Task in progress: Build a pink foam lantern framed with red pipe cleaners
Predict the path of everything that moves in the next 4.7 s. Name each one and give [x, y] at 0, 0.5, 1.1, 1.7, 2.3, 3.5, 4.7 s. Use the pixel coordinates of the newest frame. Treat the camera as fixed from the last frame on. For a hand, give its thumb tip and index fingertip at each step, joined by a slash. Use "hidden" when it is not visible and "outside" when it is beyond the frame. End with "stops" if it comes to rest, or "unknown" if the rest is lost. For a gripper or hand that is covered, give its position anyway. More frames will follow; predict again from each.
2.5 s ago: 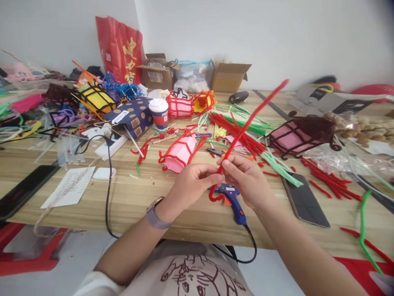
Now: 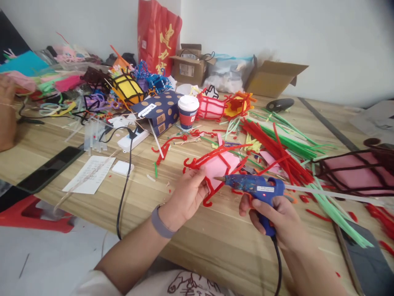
blue hot glue gun: [261, 190] [275, 190] [274, 193] [270, 196] [269, 196] [288, 186] [287, 186]
left hand: [212, 163]/[211, 163] [210, 175]/[208, 170] [213, 177]/[210, 172] [211, 177]/[211, 172] [212, 176]/[211, 172] [207, 173]/[206, 169] [209, 173]/[208, 167]
right hand: [248, 198]/[244, 208] [262, 199]/[256, 208] [263, 202]/[255, 212] [260, 201]/[252, 217] [257, 200]/[255, 222] [274, 189]/[263, 200] [270, 187]/[272, 211]

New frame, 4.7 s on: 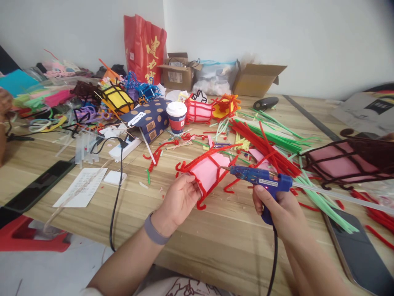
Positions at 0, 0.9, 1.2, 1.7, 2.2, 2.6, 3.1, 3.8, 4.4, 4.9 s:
pink foam lantern with red frame: [208, 169] [204, 166] [195, 160] [195, 158] [198, 161] [205, 167] [206, 171] [207, 171] stops
blue hot glue gun: [265, 181] [264, 181] [268, 194] [246, 222] stops
red pipe cleaner with hooked end: [255, 166] [255, 166] [255, 166] [255, 166] [251, 174] [242, 166] [232, 167] [240, 166] [251, 168] [244, 167]
left hand: [197, 175]/[196, 170] [190, 171]/[191, 163] [181, 166]/[183, 156] [178, 164]/[183, 153] [183, 164]/[185, 158] [189, 168]/[191, 166] [191, 168]/[198, 163] [192, 169]/[199, 164] [192, 168]/[197, 164] [192, 169]/[196, 166]
right hand: [253, 184]/[258, 206] [253, 185]/[249, 196] [267, 199]/[254, 204] [238, 228]/[253, 249] [239, 178]/[235, 180] [242, 169]/[231, 171] [221, 167]/[217, 174] [221, 168]/[218, 174] [222, 168]/[215, 172] [230, 165]/[222, 168]

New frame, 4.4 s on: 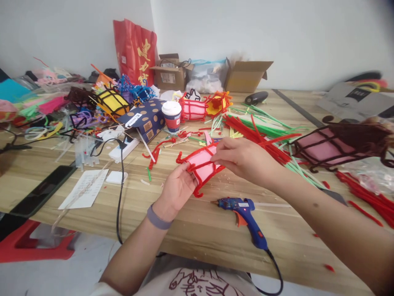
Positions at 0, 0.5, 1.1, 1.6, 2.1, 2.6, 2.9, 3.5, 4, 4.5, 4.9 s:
right hand: [217, 158]/[211, 162] [224, 155]/[217, 158] [222, 154]/[224, 163] [226, 155]/[227, 165] [222, 155]/[224, 165] [221, 157]/[224, 165] [222, 157]/[224, 166] [224, 157]/[224, 167] [222, 156]/[223, 166] [223, 156]/[221, 162] [207, 176]/[199, 177]

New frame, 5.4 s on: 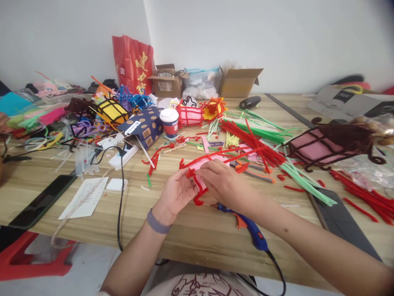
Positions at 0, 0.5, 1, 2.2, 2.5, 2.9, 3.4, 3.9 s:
right hand: [202, 178]/[199, 182] [203, 177]/[199, 182] [203, 178]/[198, 181] [205, 177]/[203, 184] [206, 178]/[203, 184] [205, 178]/[203, 184] [205, 179]/[203, 183] [213, 172]/[202, 175]

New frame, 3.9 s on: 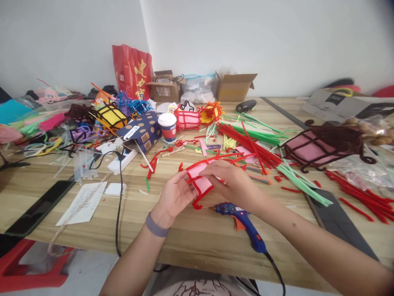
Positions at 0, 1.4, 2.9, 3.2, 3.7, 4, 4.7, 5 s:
pink foam lantern with red frame: [204, 175] [208, 179] [213, 184] stops
red pipe cleaner with hooked end: [224, 165] [231, 177] [240, 182] [237, 179] [234, 179] [231, 179] [232, 173] [233, 176]
left hand: [188, 171]/[194, 169] [202, 184]/[203, 161] [185, 185]/[203, 184] [184, 180]/[208, 180] [183, 178]/[212, 177] [181, 176]/[209, 177] [181, 169]/[206, 170] [184, 171]/[208, 174]
right hand: [209, 174]/[199, 178] [222, 182]/[228, 170] [235, 180]/[231, 182] [230, 179]/[227, 175] [223, 178]/[224, 176] [225, 178]/[225, 178] [273, 184]/[270, 197] [236, 183]/[234, 186]

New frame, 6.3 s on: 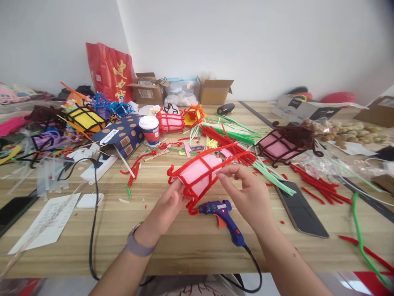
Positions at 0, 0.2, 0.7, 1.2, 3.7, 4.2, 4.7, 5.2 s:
pink foam lantern with red frame: [199, 173] [201, 174] [196, 173] [196, 172] [182, 205] [195, 192] [212, 174] [205, 175]
red pipe cleaner with hooked end: [219, 167] [221, 167] [212, 159] [209, 160] hidden hidden hidden hidden
left hand: [176, 189]/[197, 171] [175, 183]/[196, 170] [165, 170]/[182, 171] [166, 172]/[177, 174] unknown
right hand: [221, 173]/[219, 175] [227, 172]/[229, 178] [231, 180]/[230, 187] [237, 167]/[238, 185] [214, 185]/[228, 180] [222, 168]/[240, 165] unknown

